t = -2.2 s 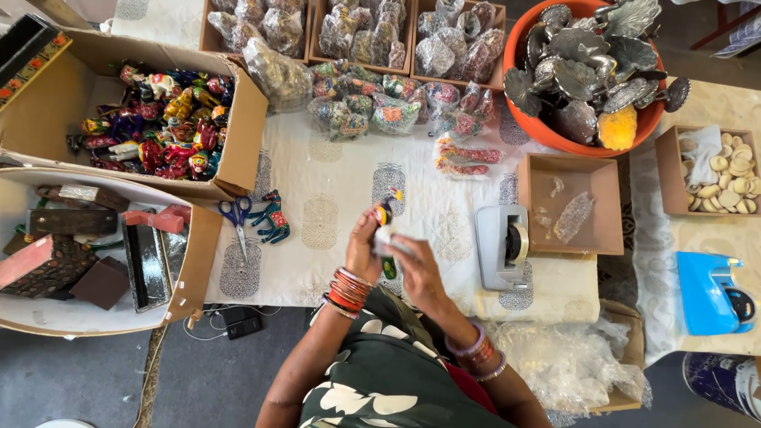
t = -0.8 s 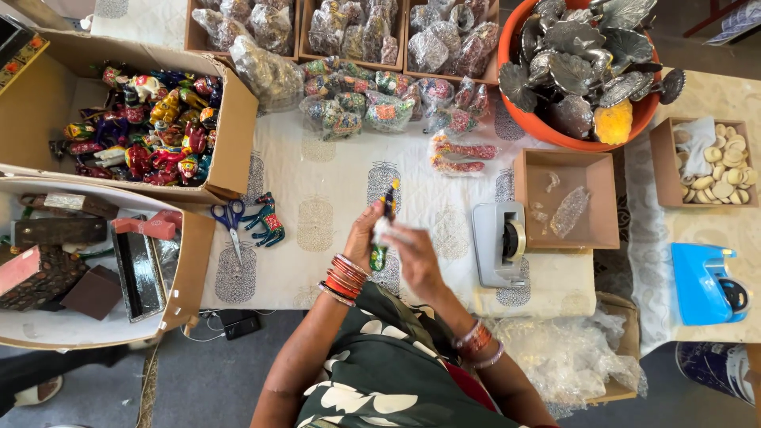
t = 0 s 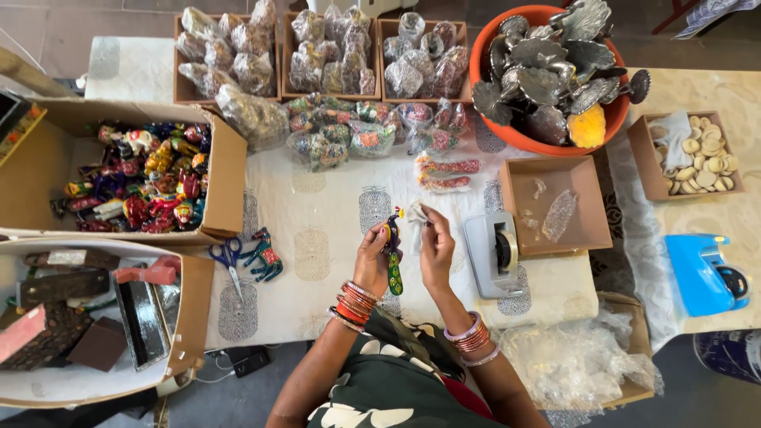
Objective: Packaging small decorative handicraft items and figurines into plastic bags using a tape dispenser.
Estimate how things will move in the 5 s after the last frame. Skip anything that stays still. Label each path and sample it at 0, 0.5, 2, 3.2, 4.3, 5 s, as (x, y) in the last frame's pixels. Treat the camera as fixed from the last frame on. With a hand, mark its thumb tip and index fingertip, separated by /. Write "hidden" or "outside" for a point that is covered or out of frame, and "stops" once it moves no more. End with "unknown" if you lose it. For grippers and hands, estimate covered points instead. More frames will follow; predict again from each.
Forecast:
painted peacock figurine: (394, 252) (388, 252) (388, 243) (397, 228) stops
small white wiping cloth: (416, 214) (392, 211) (438, 224) stops
crumpled clear plastic piece: hidden hidden hidden (612, 344) (457, 223) (630, 317)
left hand: (384, 232)/(388, 224) (377, 227)/(378, 216) (343, 236)/(348, 235) (304, 225)/(296, 217) (414, 222)/(417, 233) (449, 299)/(459, 283)
right hand: (422, 228)/(420, 212) (399, 230)/(384, 202) (438, 280)/(444, 262) (617, 371)/(614, 361) (494, 233)/(490, 230) (640, 338)/(639, 337)

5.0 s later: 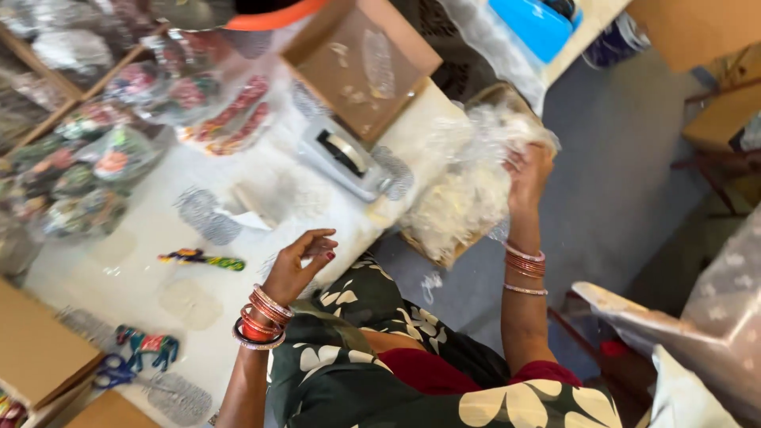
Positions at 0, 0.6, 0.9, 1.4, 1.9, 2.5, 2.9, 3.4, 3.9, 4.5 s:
clear bubble wrap sheet: hidden hidden hidden hidden hidden (502, 164) (493, 185) (481, 163) (394, 138) (235, 247)
crumpled clear plastic piece: (505, 134) (539, 148) (539, 148) (539, 148) (539, 148) hidden hidden hidden hidden hidden
left hand: (332, 258)/(332, 233) (333, 255)/(337, 234) (317, 263)/(320, 242) (316, 269)/(319, 245) (303, 274)/(305, 255) (336, 261)/(338, 240) (474, 190)/(481, 154) (477, 144)/(470, 148) (371, 141)/(375, 130) (212, 241)/(233, 235)
right hand: (525, 143)/(525, 141) (510, 179)/(540, 165) (502, 222)/(502, 224) (500, 167)/(498, 159) (418, 235)/(430, 208) (535, 151)/(512, 145) (499, 177)/(483, 171) (460, 197)/(496, 165) (454, 210)/(465, 181) (437, 167)/(440, 165)

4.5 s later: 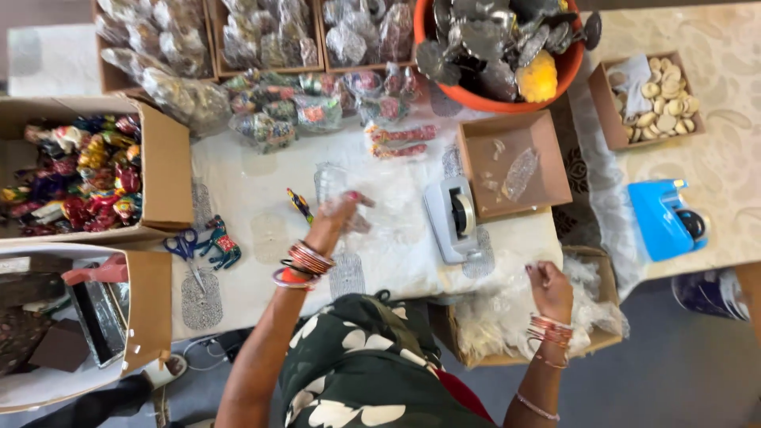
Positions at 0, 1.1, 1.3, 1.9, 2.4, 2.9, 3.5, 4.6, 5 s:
clear bubble wrap sheet: (363, 214) (338, 240) (318, 231) (312, 177) (279, 191) (289, 205) (305, 244) (345, 252) (336, 243)
thin clear plastic film: (514, 279) (387, 196) (363, 223) (422, 264) (380, 260) (406, 260) hidden hidden hidden
left hand: (354, 199)/(367, 206) (343, 256)/(311, 201) (331, 218)/(311, 189) (302, 198)/(305, 196) (275, 204)/(281, 200) (267, 207)/(287, 202) (284, 267)/(294, 262) (332, 251)/(341, 253) (304, 246)/(313, 246)
right hand: (531, 264)/(533, 265) (398, 170)/(385, 167) (367, 176)/(358, 178) (401, 275)/(399, 254) (409, 282)/(405, 262) (442, 273)/(441, 260) (514, 323)/(515, 319) (430, 275)/(432, 255) (357, 242)/(369, 236)

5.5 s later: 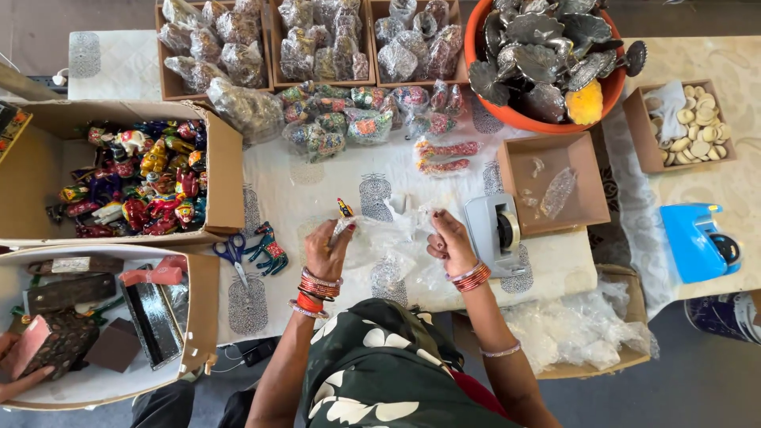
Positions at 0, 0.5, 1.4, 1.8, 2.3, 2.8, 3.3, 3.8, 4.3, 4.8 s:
clear bubble wrap sheet: (378, 238) (315, 227) (326, 233) (328, 230) (340, 233) (361, 255) (351, 237) (368, 247) (374, 267) (379, 270)
small clear plastic scrap: (426, 226) (397, 260) (441, 292) hidden hidden hidden hidden hidden hidden hidden
left hand: (348, 228)/(345, 228) (287, 217)/(296, 215) (295, 211)/(320, 208) (302, 205)/(328, 204) (319, 208)/(345, 212) (343, 217)/(378, 222) (345, 222)/(335, 209) (346, 249)/(323, 234) (333, 218)/(365, 240) (369, 246)/(363, 234)
right hand: (437, 219)/(432, 222) (480, 197)/(455, 193) (442, 288)/(442, 285) (592, 321)/(613, 330) (585, 316)/(602, 319) (499, 248)/(481, 240) (385, 268)/(366, 218) (414, 226)/(416, 199) (392, 228)/(387, 192) (384, 210)/(394, 177)

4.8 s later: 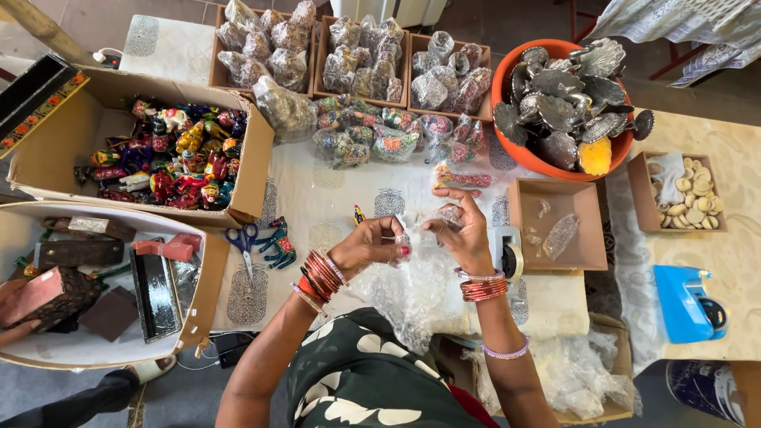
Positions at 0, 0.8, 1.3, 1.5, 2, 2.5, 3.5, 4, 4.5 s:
clear bubble wrap sheet: (410, 279) (402, 280) (410, 256) (402, 247) (394, 242) (389, 238) (372, 235) (371, 240) (369, 226)
left hand: (405, 254)/(399, 243) (392, 239)/(385, 230) (346, 241)/(382, 252) (354, 265)/(387, 246) (420, 275)/(376, 244) (356, 249)/(359, 248) (355, 190)/(354, 186) (361, 194)/(358, 189) (362, 191)/(357, 188)
right hand: (423, 223)/(435, 194) (440, 253)/(421, 229) (439, 206)/(441, 195) (430, 198)/(436, 196) (410, 206)/(419, 206) (425, 201)/(420, 202) (401, 263)/(398, 261) (387, 271)/(395, 269) (374, 245)/(373, 232)

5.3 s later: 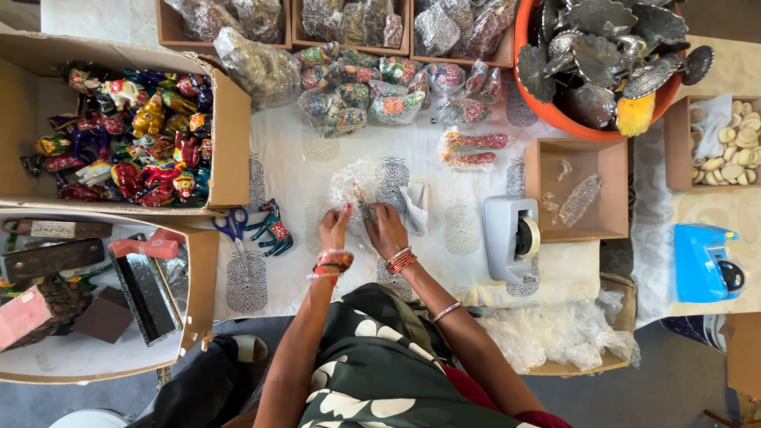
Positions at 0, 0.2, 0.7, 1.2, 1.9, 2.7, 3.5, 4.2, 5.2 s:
painted peacock figurine: (365, 208) (365, 211) (370, 209) (403, 262) (422, 287) (416, 292) (419, 287) (415, 266) (404, 269)
clear bubble wrap sheet: (357, 200) (349, 205) (353, 201) (378, 234) (401, 264) (405, 276) (401, 267) (408, 238) (408, 253)
left hand: (345, 208)/(343, 206) (339, 202)/(336, 211) (337, 201)/(331, 198) (354, 209)/(357, 213) (409, 257)/(386, 200) (422, 246)/(422, 225) (394, 208)/(386, 187) (413, 275)/(401, 234) (394, 258)/(389, 233)
right hand: (368, 222)/(371, 205) (368, 223)/(373, 206) (368, 220)/(377, 209) (403, 277)/(402, 261) (417, 295)/(416, 279) (411, 303)/(410, 284) (418, 296)/(410, 280) (408, 273)/(411, 259) (405, 272)/(422, 245)

